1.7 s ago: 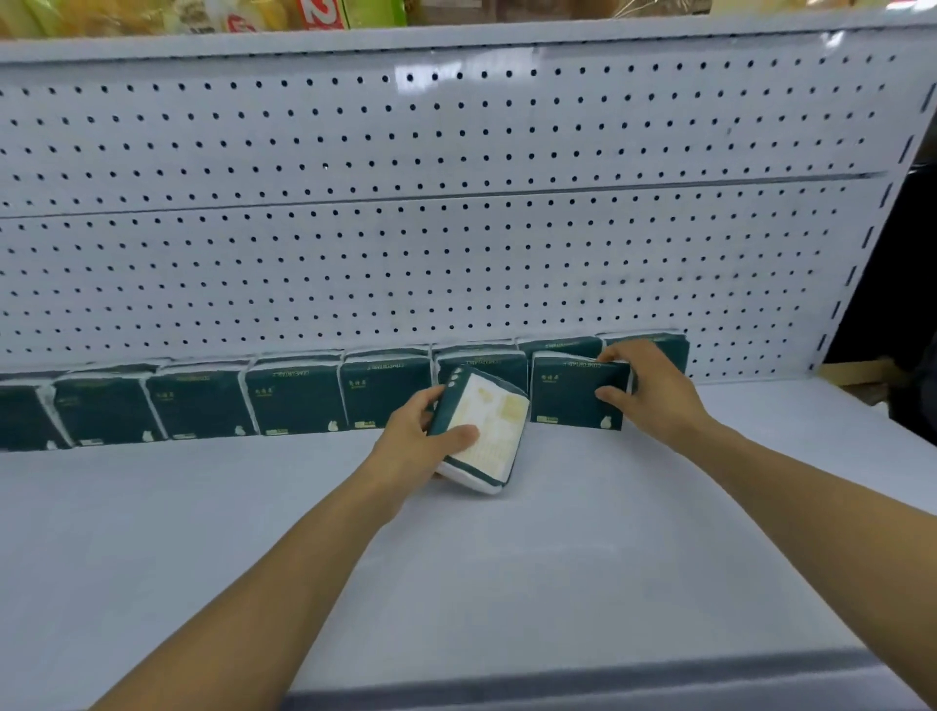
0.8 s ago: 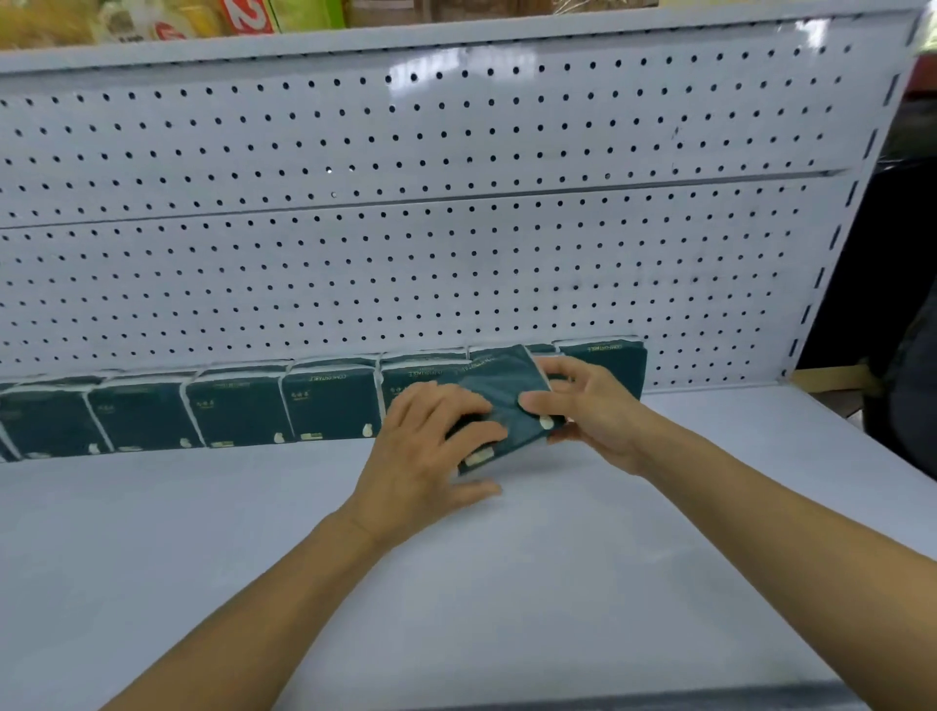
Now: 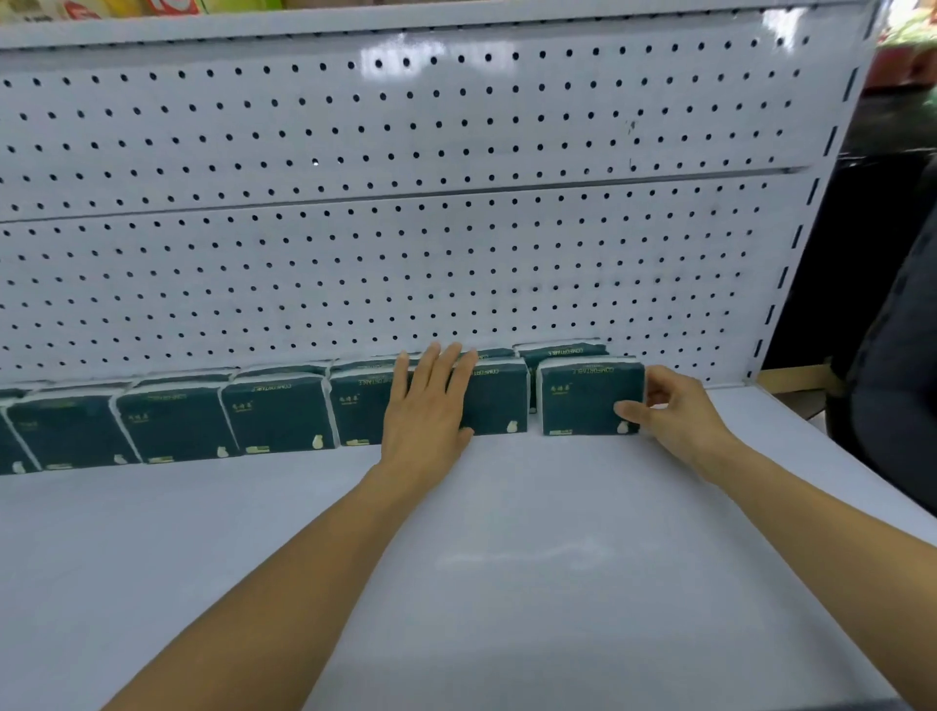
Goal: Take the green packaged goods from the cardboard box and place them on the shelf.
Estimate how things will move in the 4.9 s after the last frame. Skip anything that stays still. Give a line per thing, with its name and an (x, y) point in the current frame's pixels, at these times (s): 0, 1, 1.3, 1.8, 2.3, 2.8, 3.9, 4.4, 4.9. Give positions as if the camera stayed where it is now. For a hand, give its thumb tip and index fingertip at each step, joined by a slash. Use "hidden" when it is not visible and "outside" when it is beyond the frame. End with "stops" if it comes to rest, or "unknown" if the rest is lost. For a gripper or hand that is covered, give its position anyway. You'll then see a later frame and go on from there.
green tissue pack: (590, 397) (570, 390) (558, 391) hidden hidden hidden hidden hidden hidden
left hand: (469, 417)/(467, 342) (455, 408)/(454, 345) (441, 422)/(425, 343) outside unknown
right hand: (621, 404)/(621, 383) (593, 394)/(617, 362) (559, 397)/(582, 337) outside unknown

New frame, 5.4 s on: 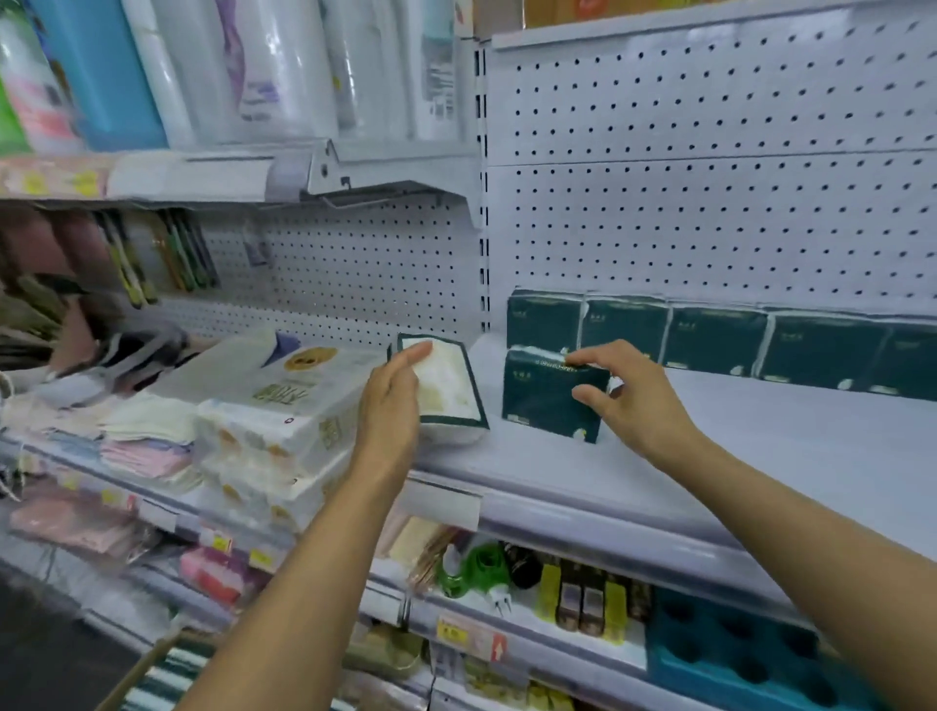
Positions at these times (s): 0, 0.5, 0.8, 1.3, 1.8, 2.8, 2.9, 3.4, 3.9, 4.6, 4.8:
green tissue pack: (552, 393) (536, 344) (534, 332) stops
green tissue pack: (444, 387) (464, 353) (466, 346) (528, 317) (597, 368) (619, 340) stops
left hand: (407, 371)/(434, 344) (432, 367)/(450, 317) (433, 357)/(450, 313) (475, 288)/(473, 276) (559, 371)/(550, 331) (543, 334)/(508, 295) (544, 333)/(504, 291) (534, 379)/(508, 329) (365, 593)/(333, 533) outside outside
right hand: (575, 387)/(567, 359) (552, 343)/(555, 314) (554, 339)/(556, 310) (541, 318)/(551, 303) (612, 353)/(622, 355) (641, 337)/(655, 313) (641, 339)/(661, 308) (593, 378)/(603, 334) (404, 566)/(394, 503) outside outside

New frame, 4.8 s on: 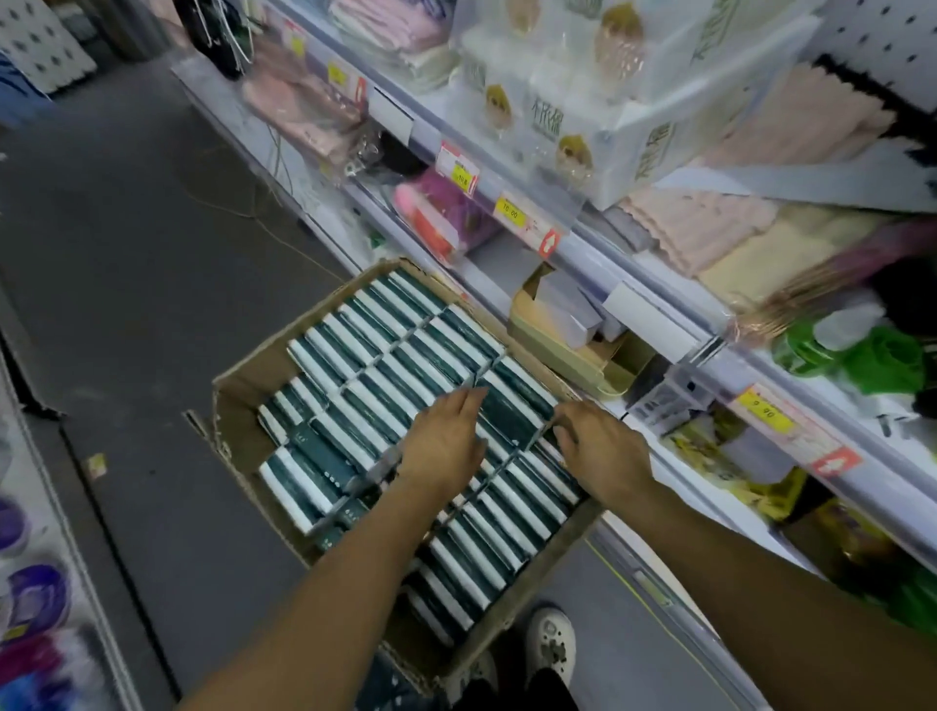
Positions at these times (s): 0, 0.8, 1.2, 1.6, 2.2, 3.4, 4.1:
green tissue pack: (524, 391) (524, 404) (583, 442) (826, 385) hidden hidden hidden
green tissue pack: (507, 415) (505, 427) (498, 450) (611, 394) hidden hidden hidden
left hand: (483, 434)/(483, 378) (486, 424)/(491, 393) (475, 440)/(472, 426) (551, 301)/(552, 284) unknown
right hand: (562, 419)/(555, 412) (559, 418)/(558, 413) (618, 425)/(620, 427) outside unknown

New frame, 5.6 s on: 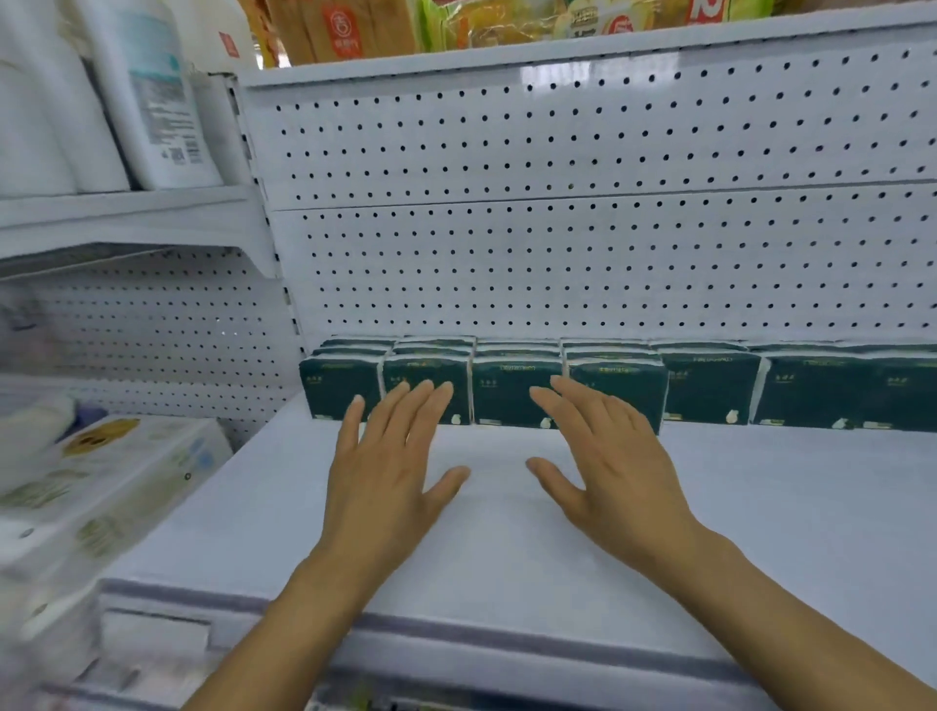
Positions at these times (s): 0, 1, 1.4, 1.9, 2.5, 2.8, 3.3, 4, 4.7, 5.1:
green tissue pack: hidden outside outside outside outside outside outside (505, 610) (776, 440) (734, 402)
green tissue pack: hidden outside outside outside outside outside outside (345, 625) (626, 458) (624, 433)
left hand: (464, 457)/(439, 384) outside outside outside outside outside outside (388, 662)/(333, 554) (649, 461)/(571, 413) (644, 433)/(578, 392)
right hand: (534, 458)/(543, 390) outside outside outside outside outside outside (527, 595)/(554, 470) (790, 441)/(811, 435) (753, 401)/(778, 385)

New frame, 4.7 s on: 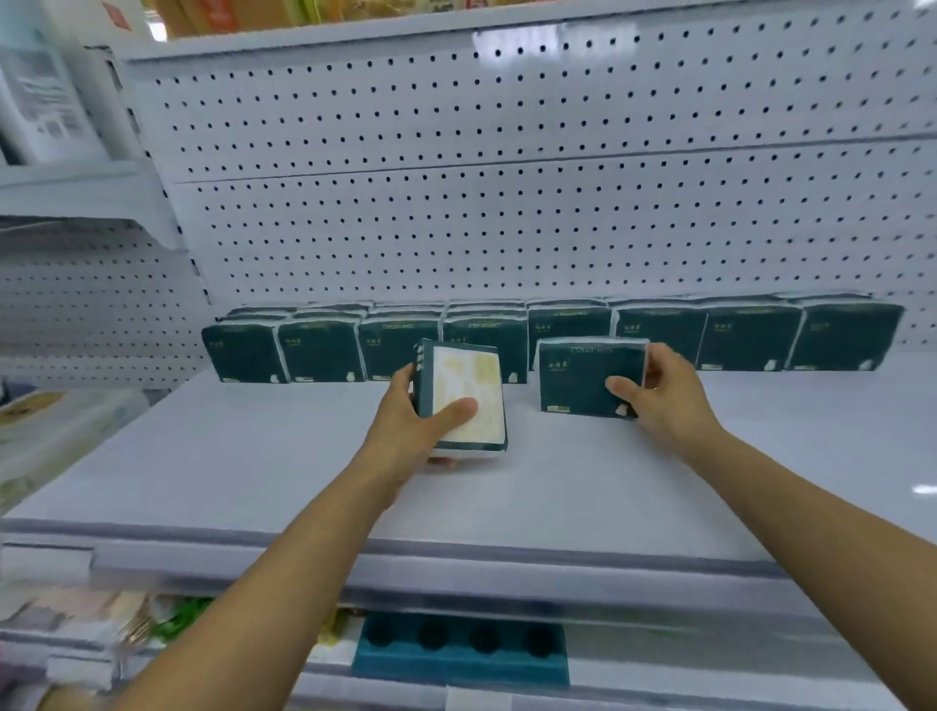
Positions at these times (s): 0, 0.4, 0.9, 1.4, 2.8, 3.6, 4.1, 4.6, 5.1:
green tissue pack: (591, 377) (573, 350) (595, 336) stops
green tissue pack: (463, 397) (473, 377) (493, 387) (533, 360) (685, 360) (687, 363) (665, 344) stops
left hand: (472, 397)/(424, 362) (480, 376)/(440, 346) (475, 342)/(457, 338) (472, 340)/(471, 339) (572, 369)/(578, 297) (567, 365)/(575, 300) (569, 362)/(574, 298) (580, 360)/(577, 292) (477, 445)/(443, 370)
right hand: (609, 379)/(630, 373) (596, 348)/(618, 334) (510, 430)/(491, 355) (561, 366)/(561, 345) (696, 367)/(698, 328) (688, 365)/(724, 339) (674, 355)/(706, 313) (666, 352)/(697, 302) (538, 440)/(550, 371)

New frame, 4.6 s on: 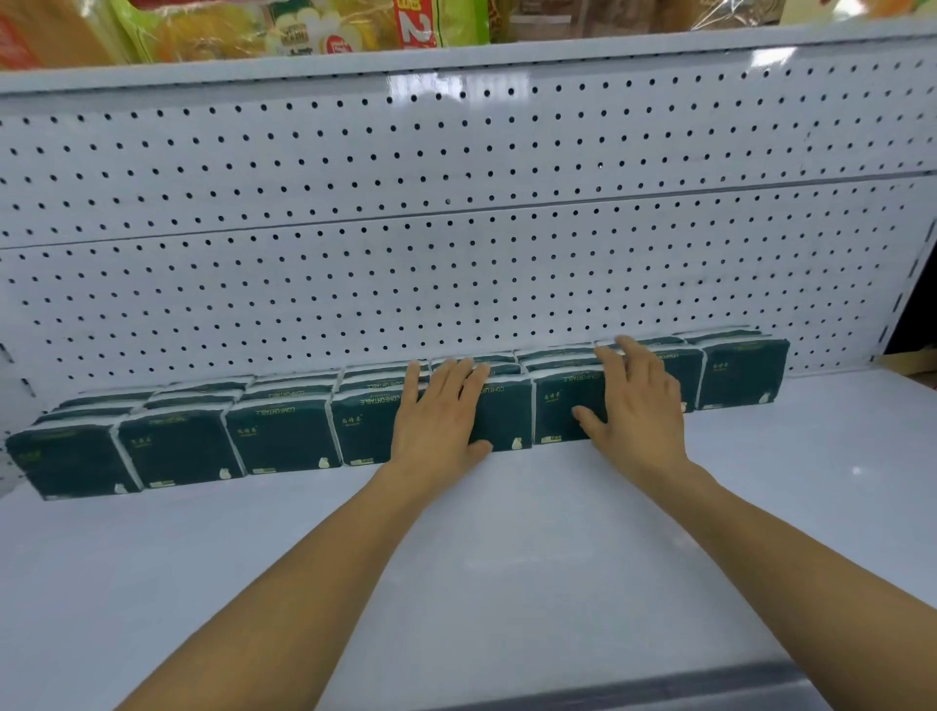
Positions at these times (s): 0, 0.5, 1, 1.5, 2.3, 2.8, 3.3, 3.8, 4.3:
left hand: (491, 428)/(481, 353) (356, 591)/(301, 499) outside unknown
right hand: (579, 410)/(603, 354) (434, 569)/(440, 479) outside outside outside outside outside unknown

